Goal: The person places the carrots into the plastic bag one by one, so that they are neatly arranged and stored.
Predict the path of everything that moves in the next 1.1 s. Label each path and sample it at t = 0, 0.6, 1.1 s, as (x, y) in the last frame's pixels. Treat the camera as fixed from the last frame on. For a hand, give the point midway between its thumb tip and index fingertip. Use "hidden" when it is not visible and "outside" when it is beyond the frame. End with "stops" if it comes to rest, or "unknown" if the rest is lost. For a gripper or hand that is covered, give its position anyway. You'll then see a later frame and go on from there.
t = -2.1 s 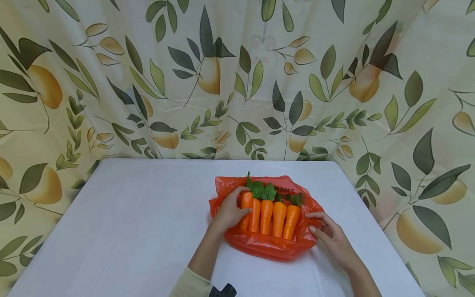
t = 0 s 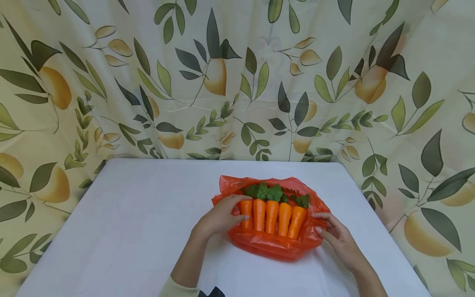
left hand: (257, 208) (210, 199) (170, 210)

